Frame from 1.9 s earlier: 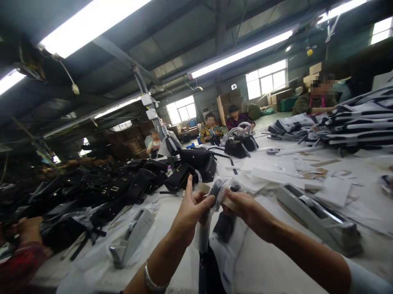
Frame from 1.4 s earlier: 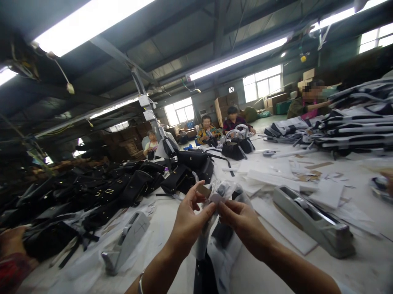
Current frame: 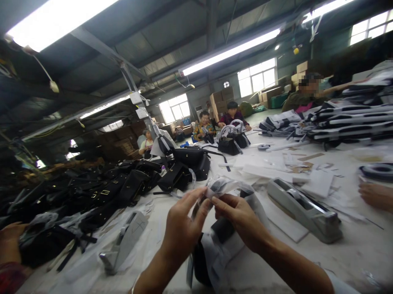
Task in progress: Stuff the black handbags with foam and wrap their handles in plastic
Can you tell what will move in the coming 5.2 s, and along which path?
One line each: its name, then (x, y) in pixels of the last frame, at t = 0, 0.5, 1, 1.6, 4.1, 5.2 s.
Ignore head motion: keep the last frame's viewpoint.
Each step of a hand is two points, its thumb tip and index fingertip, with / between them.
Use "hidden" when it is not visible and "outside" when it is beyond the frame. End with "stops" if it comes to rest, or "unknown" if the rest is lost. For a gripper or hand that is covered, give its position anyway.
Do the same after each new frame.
black handbag with white foam and wrapped handle: (222, 238) (228, 232) (227, 226) (224, 224) (219, 233) (222, 236)
left hand: (208, 203)/(209, 189) (219, 198)/(212, 191) (207, 193)/(200, 186) (206, 193)/(199, 187) (214, 209)/(208, 198) (214, 204)/(205, 195)
right hand: (213, 199)/(212, 210) (215, 200)/(211, 197) (311, 199)/(316, 205) (339, 218)/(338, 220) (219, 210)/(219, 205) (220, 199)/(219, 192)

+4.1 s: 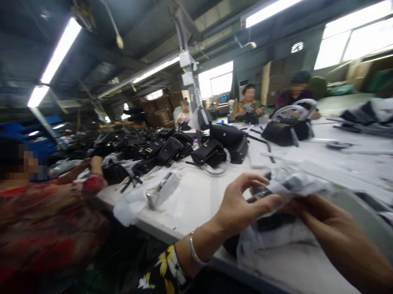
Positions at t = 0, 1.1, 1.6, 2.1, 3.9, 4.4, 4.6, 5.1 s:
black handbag with white foam and wrapped handle: (273, 225) (291, 233) (289, 224) (261, 205) (270, 193) stops
left hand: (283, 200)/(271, 185) (284, 194)/(266, 180) (259, 212)/(246, 201) (242, 206)/(240, 198) unknown
right hand: (284, 203)/(278, 196) (302, 192)/(292, 182) (271, 161)/(267, 156) (294, 193)/(286, 197) unknown

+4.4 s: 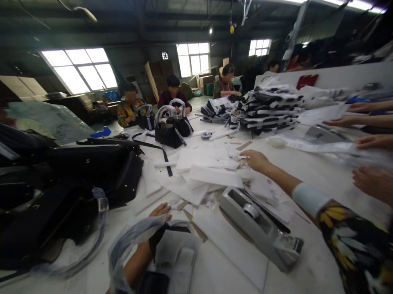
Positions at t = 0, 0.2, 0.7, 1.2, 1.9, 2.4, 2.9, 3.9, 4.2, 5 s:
black handbag with white foam and wrapped handle: (166, 261) (166, 261) (166, 261) (166, 261) (166, 261) (166, 261) outside hidden hidden hidden
brown hang tag with string: hidden hidden (243, 151) (216, 218) hidden hidden outside hidden hidden hidden

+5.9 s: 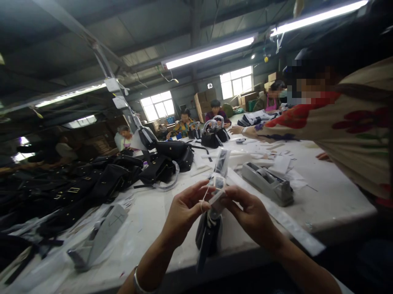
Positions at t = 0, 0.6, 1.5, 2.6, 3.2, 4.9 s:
black handbag with white foam and wrapped handle: (211, 220) (211, 220) (208, 216) (202, 220) (200, 218) (253, 94)
brown hang tag with string: (217, 197) hidden hidden (212, 236) (212, 236) hidden
left hand: (213, 202)/(209, 180) (215, 209)/(222, 190) unknown
right hand: (221, 200)/(219, 198) (217, 205)/(207, 183) (208, 194)/(198, 191) (199, 188)/(185, 183) (210, 222)/(211, 224) (272, 80)/(262, 90)

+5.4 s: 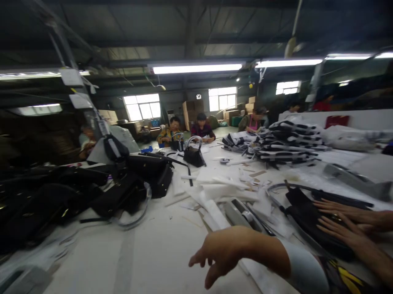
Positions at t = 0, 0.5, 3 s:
right hand: outside/(188, 273) (173, 274)/(165, 268) (183, 155)/(185, 159)

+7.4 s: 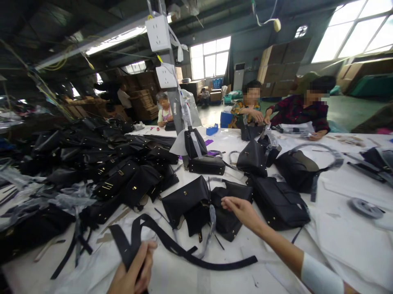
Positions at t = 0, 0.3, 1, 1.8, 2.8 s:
bunch of black straps: hidden (163, 208) (172, 201) (172, 202) outside
single black strap: hidden hidden hidden (174, 176) (172, 286)
right hand: (225, 200)/(220, 202) (220, 166)/(219, 163) (205, 157)/(204, 155) (180, 173)/(181, 174) outside

